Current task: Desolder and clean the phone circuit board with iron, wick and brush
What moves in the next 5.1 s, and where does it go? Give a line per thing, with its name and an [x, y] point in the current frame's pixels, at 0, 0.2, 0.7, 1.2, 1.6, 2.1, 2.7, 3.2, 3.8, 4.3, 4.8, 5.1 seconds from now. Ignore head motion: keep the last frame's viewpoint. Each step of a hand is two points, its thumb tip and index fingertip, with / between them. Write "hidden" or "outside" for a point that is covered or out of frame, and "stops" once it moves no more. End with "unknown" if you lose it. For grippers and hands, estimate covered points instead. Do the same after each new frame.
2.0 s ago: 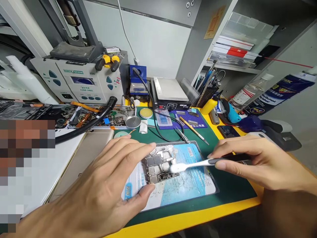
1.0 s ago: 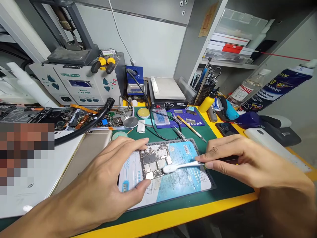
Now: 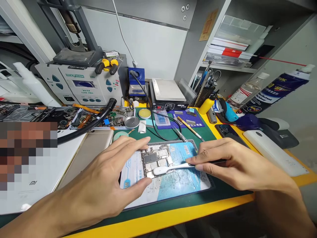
white and black toothbrush: [187, 165] [184, 167] [204, 162] [199, 150] [198, 152] [203, 158] [201, 161] [202, 159] [201, 152] [201, 147] [204, 149] [202, 150]
right hand: [195, 167]/[185, 168] [195, 168]/[183, 168] [210, 164]/[200, 165] [202, 153]/[195, 152] [203, 153]/[196, 152] [209, 159]/[200, 158] [206, 163]/[198, 162] [204, 158]/[198, 158] [205, 155]/[198, 155] [205, 150]/[198, 147] [206, 150]/[196, 151] [205, 151]/[195, 154]

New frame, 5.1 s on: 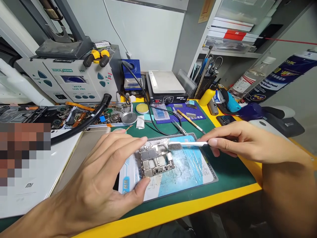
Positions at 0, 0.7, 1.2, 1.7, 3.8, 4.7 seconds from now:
white and black toothbrush: [204, 143] [204, 145] [204, 145] [203, 145] [188, 161] [180, 161]
right hand: [207, 144]/[197, 147] [207, 146]/[196, 148] [207, 147]/[197, 147] [206, 145]/[196, 146] [196, 168]/[188, 163] [191, 164]/[180, 163]

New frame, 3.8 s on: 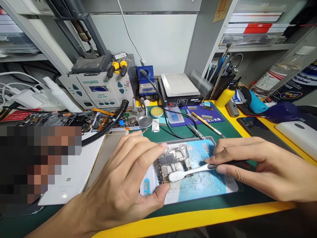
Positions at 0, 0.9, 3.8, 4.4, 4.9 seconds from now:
white and black toothbrush: [208, 167] [200, 167] hidden hidden [212, 166]
right hand: [218, 176]/[208, 169] [212, 170]/[200, 169] unknown

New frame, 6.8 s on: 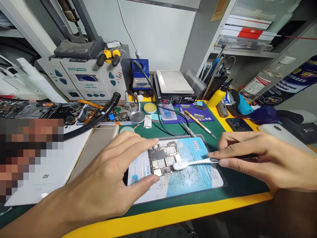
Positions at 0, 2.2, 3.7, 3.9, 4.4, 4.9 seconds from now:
white and black toothbrush: [210, 161] hidden [201, 161] [203, 161] [201, 164] [201, 165]

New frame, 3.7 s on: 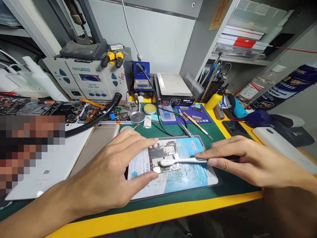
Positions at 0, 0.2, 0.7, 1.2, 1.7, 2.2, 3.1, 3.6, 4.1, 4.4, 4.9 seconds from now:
left hand: [153, 168]/[160, 143] [153, 168]/[160, 143] [153, 167]/[160, 143] [152, 168]/[160, 143] [152, 168]/[158, 142] [152, 167]/[157, 138] stops
right hand: [208, 163]/[194, 160] [209, 163]/[195, 160] [210, 165]/[195, 162] [209, 166]/[195, 164] [209, 165]/[195, 161] [211, 165]/[197, 164] [212, 163]/[197, 162] [212, 162]/[196, 160] [211, 164]/[194, 162] [211, 164]/[196, 161] [216, 162]/[202, 161]

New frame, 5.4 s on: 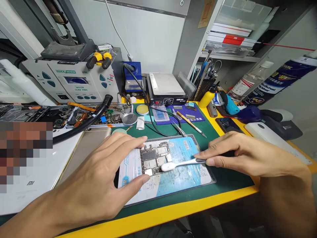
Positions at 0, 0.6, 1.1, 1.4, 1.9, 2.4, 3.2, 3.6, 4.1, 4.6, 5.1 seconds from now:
white and black toothbrush: [197, 161] [197, 157] [195, 157] [201, 157] [205, 156] [204, 158] [186, 162] [190, 161] [201, 158] [204, 156] [194, 158]
right hand: [207, 162]/[195, 160] [208, 161]/[195, 158] [208, 159]/[194, 157] [212, 158]/[199, 158] [218, 160]/[204, 155] [215, 159]/[202, 157] [196, 164]/[182, 161] [201, 163]/[187, 161] [208, 161]/[197, 158] [213, 159]/[201, 155] [202, 159]/[191, 158]

